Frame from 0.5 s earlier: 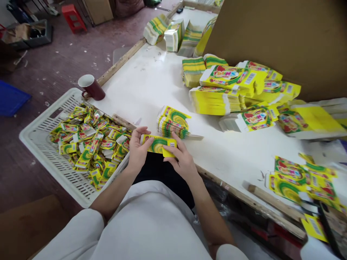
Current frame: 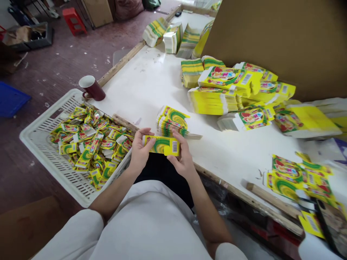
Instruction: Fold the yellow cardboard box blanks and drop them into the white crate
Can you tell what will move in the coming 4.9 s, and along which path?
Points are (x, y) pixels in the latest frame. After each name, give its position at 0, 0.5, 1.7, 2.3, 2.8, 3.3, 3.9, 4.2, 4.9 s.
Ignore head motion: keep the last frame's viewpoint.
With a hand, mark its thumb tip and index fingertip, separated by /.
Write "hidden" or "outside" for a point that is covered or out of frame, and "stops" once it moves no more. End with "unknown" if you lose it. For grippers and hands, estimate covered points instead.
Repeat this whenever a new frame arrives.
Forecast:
yellow cardboard box blank: (175, 116) (176, 118) (164, 139) (162, 143) (167, 151) (165, 157) (160, 148) (159, 147) (160, 144)
left hand: (156, 139)/(151, 131) (106, 128)/(99, 122) (159, 136)/(162, 133) (149, 138)/(152, 129) (167, 160)/(171, 141) (167, 160)/(164, 135) (156, 141)/(150, 134) (157, 142)/(153, 137) (154, 137)/(149, 134)
right hand: (165, 152)/(171, 135) (180, 129)/(184, 119) (166, 145)/(167, 141) (171, 150)/(167, 147) (173, 148)/(175, 130) (166, 155)/(164, 138) (166, 160)/(162, 151) (160, 159)/(165, 134) (166, 152)/(161, 138)

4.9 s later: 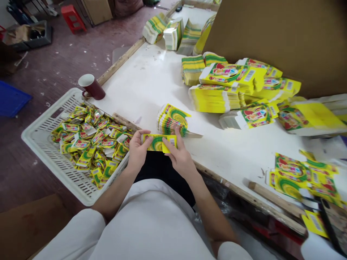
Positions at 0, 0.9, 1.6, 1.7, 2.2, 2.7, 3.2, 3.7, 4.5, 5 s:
yellow cardboard box blank: (160, 143) (109, 131) hidden hidden hidden hidden hidden hidden hidden hidden
yellow cardboard box blank: (177, 116) (177, 116) (175, 117) (164, 126) (155, 137) (161, 144) (169, 149) (163, 149) (160, 144) (116, 129)
left hand: (154, 136)/(148, 133) (106, 127)/(99, 122) (150, 136)/(144, 127) (152, 139)/(149, 128) (138, 134)/(153, 133) (145, 146)/(156, 127) (171, 165)/(169, 138) (167, 157)/(169, 138) (155, 138)/(146, 128) (113, 127)/(102, 120)
right hand: (166, 151)/(161, 137) (176, 131)/(189, 112) (179, 131)/(185, 118) (169, 140)/(177, 126) (156, 150)/(160, 138) (172, 147)/(163, 146) (175, 145)/(171, 130) (163, 153)/(163, 132) (167, 153)/(163, 147) (179, 130)/(186, 114)

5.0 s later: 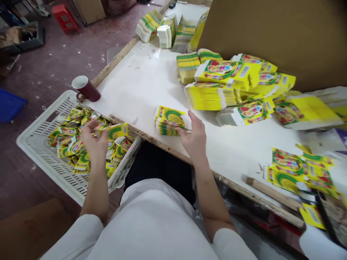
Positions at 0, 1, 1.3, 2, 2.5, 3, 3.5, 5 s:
yellow cardboard box blank: (172, 116) (148, 138) (148, 140) (157, 144) (164, 153) (162, 144) (155, 144) hidden
yellow cardboard box blank: hidden (171, 116) (171, 116) (171, 116) (171, 116) (171, 116) (171, 116) (150, 140)
left hand: (109, 130)/(98, 123) (133, 139)/(147, 131) (136, 135)/(146, 131) (157, 163)/(155, 135) (160, 163)/(166, 149) (158, 145)/(148, 134) (153, 139)/(145, 130) unknown
right hand: (176, 130)/(182, 114) (151, 154)/(153, 142) (155, 150)/(153, 146) (164, 151)/(155, 150) (169, 149)/(156, 134) (168, 147)/(177, 128) (164, 152)/(160, 144) (152, 154)/(155, 141)

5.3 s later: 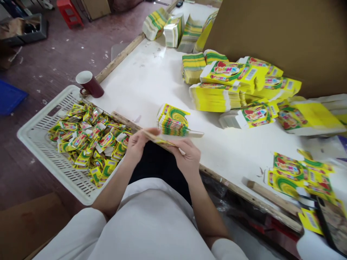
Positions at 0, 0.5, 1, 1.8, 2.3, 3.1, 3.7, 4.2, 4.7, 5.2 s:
yellow cardboard box blank: (162, 142) (164, 151) (168, 151) (165, 146) (163, 146) (159, 142) (162, 139) (114, 131) (113, 137) (113, 137)
yellow cardboard box blank: (176, 115) (176, 115) (176, 115) (176, 115) (176, 115) (176, 115) (176, 115) (176, 115) (146, 136) (161, 140)
left hand: (143, 134)/(152, 130) (165, 158)/(168, 136) (163, 163)/(170, 145) (161, 154)/(165, 134) (161, 155)/(167, 137) (154, 137)/(146, 130) (154, 136)/(150, 131) (107, 127)/(101, 124) (148, 135)/(153, 128) (155, 135)/(155, 135)
right hand: (171, 145)/(166, 144) (174, 145)/(174, 129) (171, 151)/(164, 133) (167, 148)/(161, 136) (166, 150)/(163, 134) (169, 150)/(164, 143) (167, 146)/(168, 137) (178, 128)/(187, 112) (155, 152)/(159, 134) (165, 144)/(161, 141)

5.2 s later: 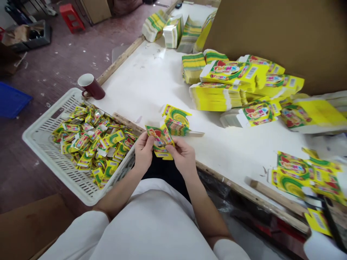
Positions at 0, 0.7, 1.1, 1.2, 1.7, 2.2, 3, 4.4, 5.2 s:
yellow cardboard box blank: (161, 140) (171, 146) (164, 147) (161, 153) (162, 141) (163, 141) (165, 142) hidden hidden
yellow cardboard box blank: (177, 116) (177, 116) (177, 116) (177, 116) (177, 116) (177, 116) (177, 116) (162, 139) (167, 155)
left hand: (155, 135)/(156, 135) (168, 160)/(169, 137) (166, 158)/(166, 139) (167, 155)/(159, 131) (156, 138)/(149, 132) (158, 138)/(154, 133) (160, 139)/(157, 135) (153, 136)/(157, 133) (167, 162)/(172, 144)
right hand: (165, 144)/(162, 141) (172, 146)/(176, 127) (160, 155)/(162, 132) (164, 153)/(161, 135) (169, 150)/(163, 142) (172, 148)/(166, 137) (171, 148)/(173, 136) (165, 145)/(163, 140) (171, 148)/(161, 135)

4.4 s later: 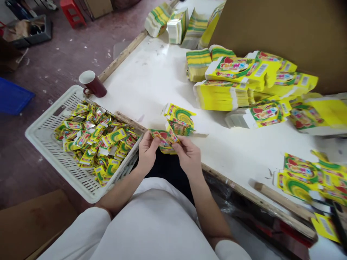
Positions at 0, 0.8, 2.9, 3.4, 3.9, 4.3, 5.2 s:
yellow cardboard box blank: (164, 139) (169, 155) (127, 130) hidden hidden hidden hidden
yellow cardboard box blank: (181, 116) (181, 116) (181, 116) (158, 132) (166, 139) (167, 144) (165, 146)
left hand: (155, 136)/(159, 133) (169, 162)/(175, 144) (119, 127)/(117, 126) (153, 144)/(155, 126) (155, 135)/(160, 131) (164, 162)/(163, 129) (170, 153)/(161, 130)
right hand: (168, 145)/(165, 140) (174, 149)/(164, 135) (176, 136)/(188, 116) (167, 145)/(172, 129) (167, 146)/(165, 139) (174, 150)/(164, 148) (173, 149)/(165, 138)

